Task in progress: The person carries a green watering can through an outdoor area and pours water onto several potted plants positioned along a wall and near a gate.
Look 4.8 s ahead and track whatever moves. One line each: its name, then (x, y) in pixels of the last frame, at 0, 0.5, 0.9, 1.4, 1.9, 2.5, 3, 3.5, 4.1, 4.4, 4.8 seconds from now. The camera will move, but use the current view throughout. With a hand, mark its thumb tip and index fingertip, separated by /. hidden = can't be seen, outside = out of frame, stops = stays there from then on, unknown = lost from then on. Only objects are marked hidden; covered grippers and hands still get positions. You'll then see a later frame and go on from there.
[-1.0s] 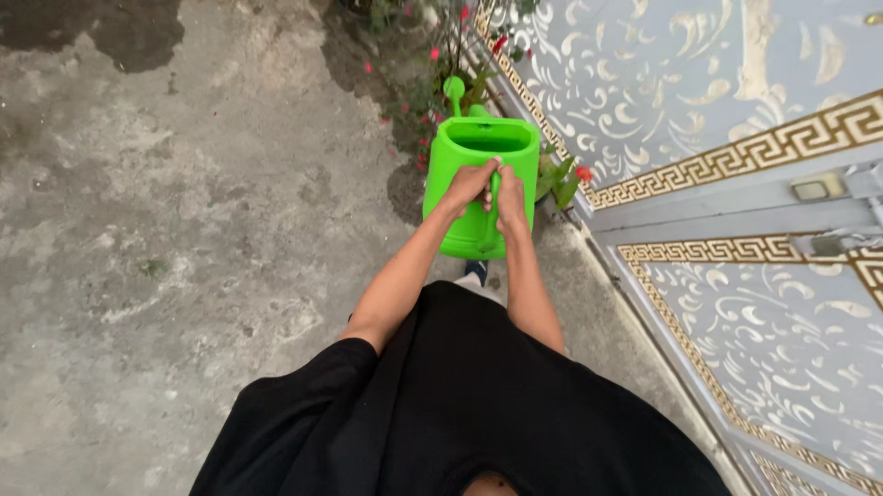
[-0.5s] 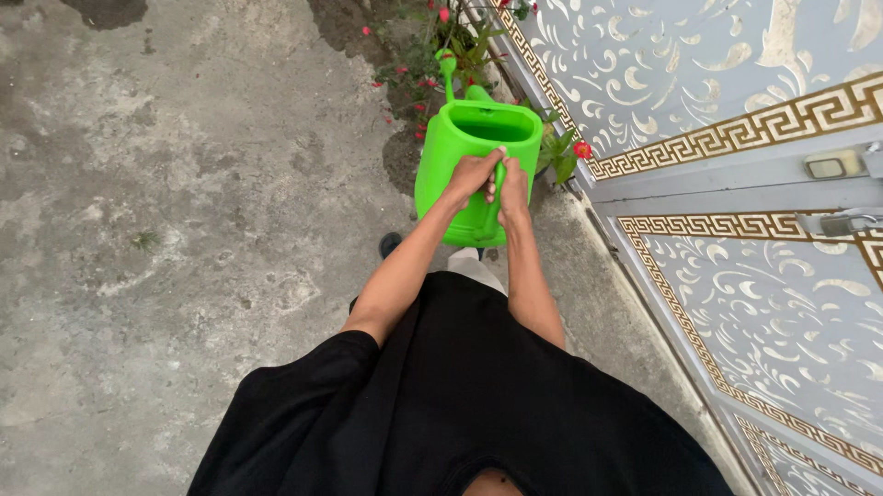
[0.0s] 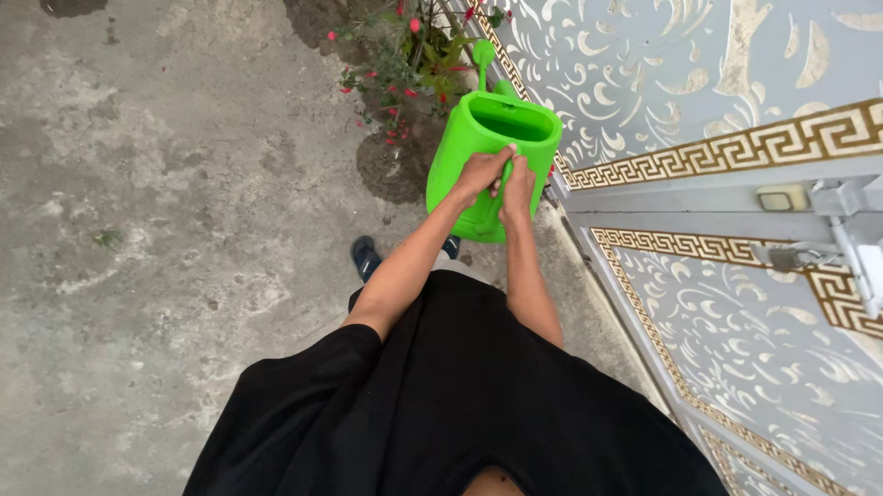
green plastic watering can: (491, 161) (499, 158) (487, 137) (485, 137) (461, 144) (413, 163) (428, 168) (518, 129) (522, 90) (523, 94) (509, 138)
left hand: (513, 148)/(504, 176) (511, 139)/(508, 167) (504, 119)/(499, 149) (499, 115)/(496, 145) (478, 125)/(472, 155) (427, 141)/(421, 171) (443, 152)/(437, 181) (530, 110)/(522, 142) (537, 69)/(532, 103) (537, 72)/(531, 106) (517, 115)/(513, 145)
right hand: (520, 156)/(501, 169) (518, 144)/(503, 157) (511, 124)/(497, 142) (506, 122)/(490, 137) (486, 131)/(469, 144) (437, 150)/(423, 168) (454, 161)/(438, 178) (541, 115)/(521, 130) (547, 74)/(531, 95) (548, 76)/(532, 98) (527, 120)/(511, 140)

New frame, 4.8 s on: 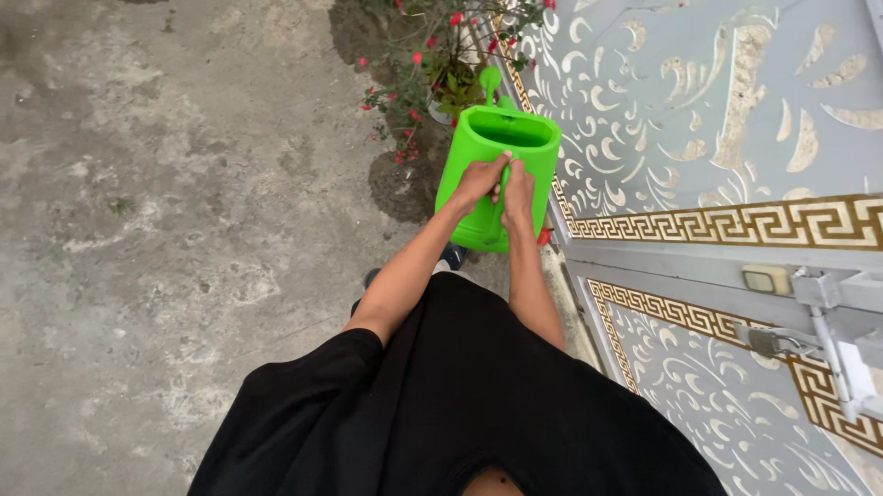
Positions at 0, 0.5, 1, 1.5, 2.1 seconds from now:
green plastic watering can: (497, 174) (418, 206) (425, 233) (486, 206) (509, 166)
left hand: (507, 154)/(500, 181) (438, 187)/(434, 214) (441, 215)/(435, 239) (496, 193)/(486, 219) (517, 152)/(516, 180)
right hand: (517, 160)/(499, 176) (449, 191)/(437, 210) (451, 221)/(437, 237) (503, 199)/(486, 213) (527, 157)/(515, 174)

